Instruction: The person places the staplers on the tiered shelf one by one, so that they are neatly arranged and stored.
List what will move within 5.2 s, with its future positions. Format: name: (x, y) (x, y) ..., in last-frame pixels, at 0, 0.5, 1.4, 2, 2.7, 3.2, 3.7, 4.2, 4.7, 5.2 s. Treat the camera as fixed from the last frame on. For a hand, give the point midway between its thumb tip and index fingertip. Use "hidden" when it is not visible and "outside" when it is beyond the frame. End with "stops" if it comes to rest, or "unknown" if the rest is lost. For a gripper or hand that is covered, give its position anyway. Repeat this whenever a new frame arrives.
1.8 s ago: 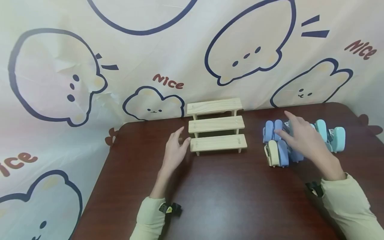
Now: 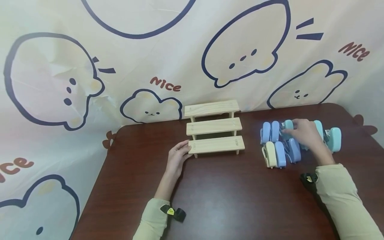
light teal stapler: (287, 129) (288, 126) (284, 103) (262, 93) (236, 93) (222, 94) (208, 101) (201, 102) (197, 103) (194, 103)
right hand: (283, 128) (285, 126) (283, 103) (260, 88) (232, 90) (218, 91) (203, 99) (195, 101) (190, 101) (188, 101)

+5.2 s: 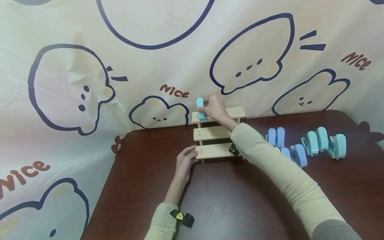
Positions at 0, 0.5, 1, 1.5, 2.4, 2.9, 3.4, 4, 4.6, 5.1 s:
right hand: (195, 107) (205, 105) (237, 105) (268, 109) (297, 120) (307, 123) (315, 124) (310, 132) (308, 137) (307, 139)

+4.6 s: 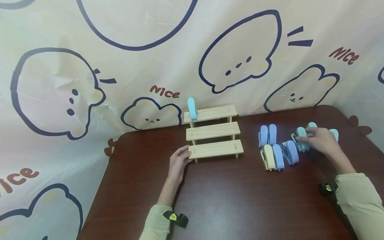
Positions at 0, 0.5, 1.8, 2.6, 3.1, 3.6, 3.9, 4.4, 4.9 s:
light teal stapler: (301, 139) (302, 137) (304, 121) (301, 113) (296, 104) (283, 98) (276, 97) (263, 97) (248, 99)
right hand: (299, 133) (299, 136) (303, 117) (299, 107) (295, 98) (280, 92) (272, 92) (260, 91) (244, 94)

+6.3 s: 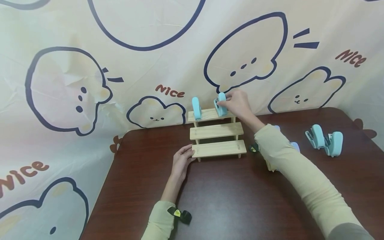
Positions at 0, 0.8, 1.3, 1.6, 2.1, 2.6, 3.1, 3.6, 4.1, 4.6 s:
light teal stapler: (221, 105) (215, 106) (211, 107) stops
right hand: (217, 101) (210, 105) (206, 107) (206, 105) (219, 103) (241, 105) (263, 107) (285, 112) (307, 116) (318, 120)

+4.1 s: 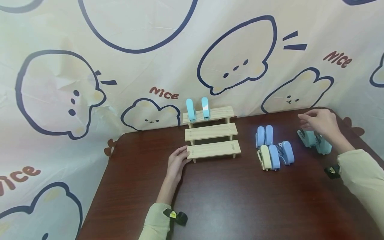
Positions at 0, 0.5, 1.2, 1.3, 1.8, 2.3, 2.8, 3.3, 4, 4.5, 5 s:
light teal stapler: (307, 137) (307, 137) (305, 135) (305, 135) (304, 134) (304, 135) (306, 131) (305, 122) (304, 113) (302, 109) (295, 103)
right hand: (298, 116) (309, 119) unknown

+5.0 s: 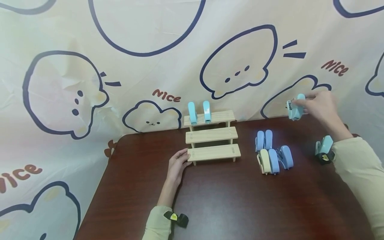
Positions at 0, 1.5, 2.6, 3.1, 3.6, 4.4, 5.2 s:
light teal stapler: (296, 107) (255, 97) (233, 105) (228, 108) (225, 109) stops
right hand: (292, 100) (252, 88) (228, 98) (224, 105) (220, 107) (233, 105) (266, 118)

